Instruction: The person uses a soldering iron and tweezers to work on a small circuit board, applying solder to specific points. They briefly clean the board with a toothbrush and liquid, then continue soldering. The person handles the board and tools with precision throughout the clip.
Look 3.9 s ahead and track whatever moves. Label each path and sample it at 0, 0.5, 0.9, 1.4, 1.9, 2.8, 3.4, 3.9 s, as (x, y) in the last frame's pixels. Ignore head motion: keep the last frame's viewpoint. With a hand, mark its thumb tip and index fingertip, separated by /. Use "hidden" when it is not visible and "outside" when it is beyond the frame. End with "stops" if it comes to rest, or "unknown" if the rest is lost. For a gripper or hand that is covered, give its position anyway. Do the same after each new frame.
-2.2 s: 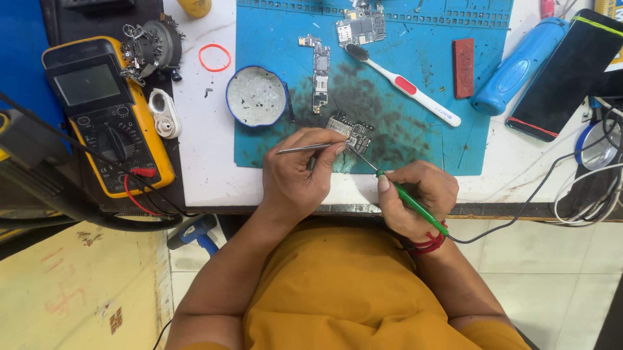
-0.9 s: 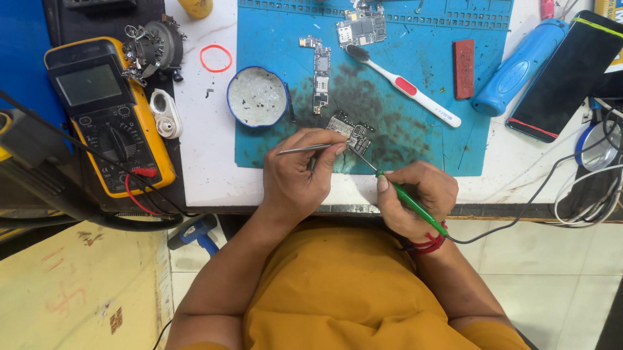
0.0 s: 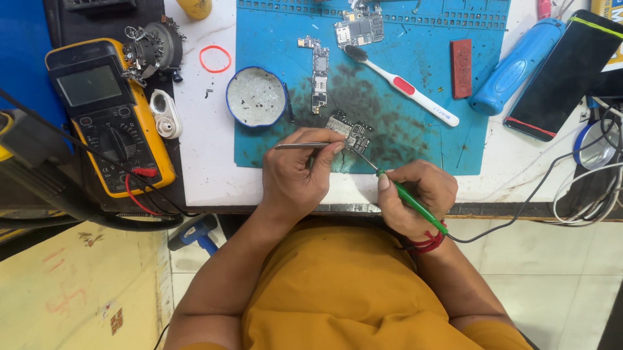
green soldering iron: (405, 194) (405, 195) (407, 196) (407, 196) (405, 196) (395, 174) (393, 169) (407, 185)
small dark circuit board with silver shield: (348, 133) (348, 133) (348, 133) (348, 133) (348, 133) (348, 133) (339, 144) (343, 144)
right hand: (385, 174)/(394, 178) (386, 175)/(395, 178) (388, 176)/(397, 179) (387, 178)/(397, 182) (386, 176)/(396, 182) (364, 162)/(377, 141) (370, 148)/(375, 118) (392, 169)/(400, 167)

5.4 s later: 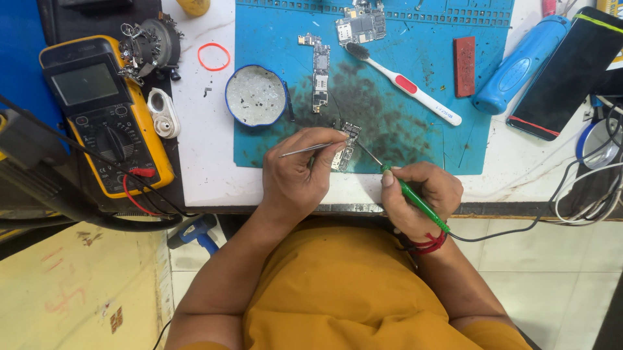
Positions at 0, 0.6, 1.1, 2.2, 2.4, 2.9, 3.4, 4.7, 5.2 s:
green soldering iron: (408, 191) (408, 191) (407, 190) (405, 191) (405, 191) (404, 190) (401, 191) (396, 191) (395, 190)
right hand: (390, 172)/(399, 175) (389, 172)/(400, 174) (389, 171)/(397, 173) (385, 172)/(394, 175) (385, 173)/(394, 175) (385, 171)/(394, 172) (382, 172)/(391, 173) (375, 175)/(386, 173) (376, 174)/(385, 172)

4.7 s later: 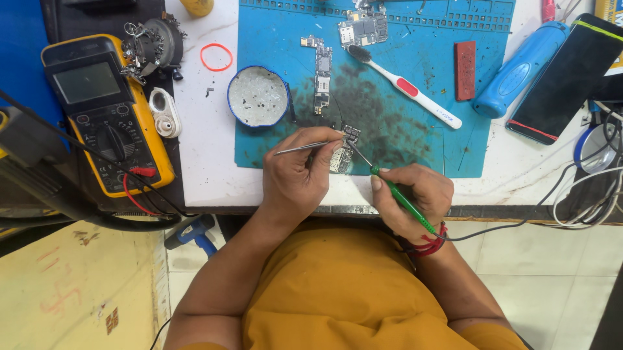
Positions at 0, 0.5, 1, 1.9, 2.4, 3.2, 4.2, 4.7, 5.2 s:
green soldering iron: (396, 193) (396, 193) (395, 193) (375, 163) (385, 169) (400, 194) stops
metal tweezers: (308, 147) (307, 146) (307, 145) (267, 139) (280, 138) (299, 141) (299, 142) (299, 142) (295, 138)
left hand: (335, 141)/(336, 136) (335, 141)/(336, 135) (334, 142)/(335, 136) (297, 137)/(293, 124) (319, 140)/(312, 127) (332, 138)/(328, 138) stops
right hand: (376, 177)/(386, 175) (377, 176)/(386, 174) (377, 176)/(385, 176) (335, 167)/(364, 124) (355, 151)/(374, 122) (382, 175)/(393, 176) stops

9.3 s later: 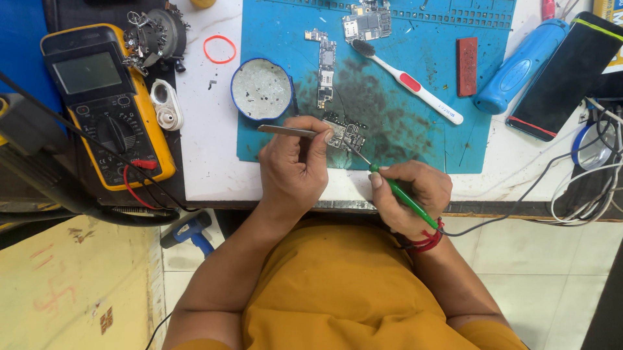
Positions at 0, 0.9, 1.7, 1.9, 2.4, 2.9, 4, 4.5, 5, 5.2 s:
green soldering iron: (397, 190) (397, 193) (399, 192) (401, 192) (403, 194) (403, 195) (397, 170) (399, 185) stops
right hand: (378, 173)/(387, 173) (377, 176)/(387, 176) (381, 173)/(391, 174) (382, 174)/(392, 176) (382, 177)/(394, 178) (384, 177)/(393, 178) (377, 168)/(418, 128) (378, 168)/(388, 170) stops

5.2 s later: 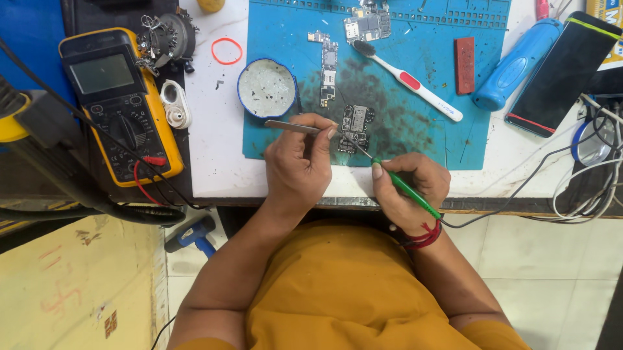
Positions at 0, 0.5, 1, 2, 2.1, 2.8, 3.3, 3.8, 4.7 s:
green soldering iron: (399, 181) (399, 182) (399, 183) (399, 179) (400, 182) (400, 179) (397, 180) (399, 184) (396, 161)
right hand: (379, 164)/(389, 166) (380, 165)/(388, 167) (379, 166)/(390, 169) (381, 163)/(389, 164) (382, 165)/(390, 167) (382, 162)/(391, 166) (379, 163)/(388, 165) (381, 167)/(389, 170) (373, 150)/(389, 120)

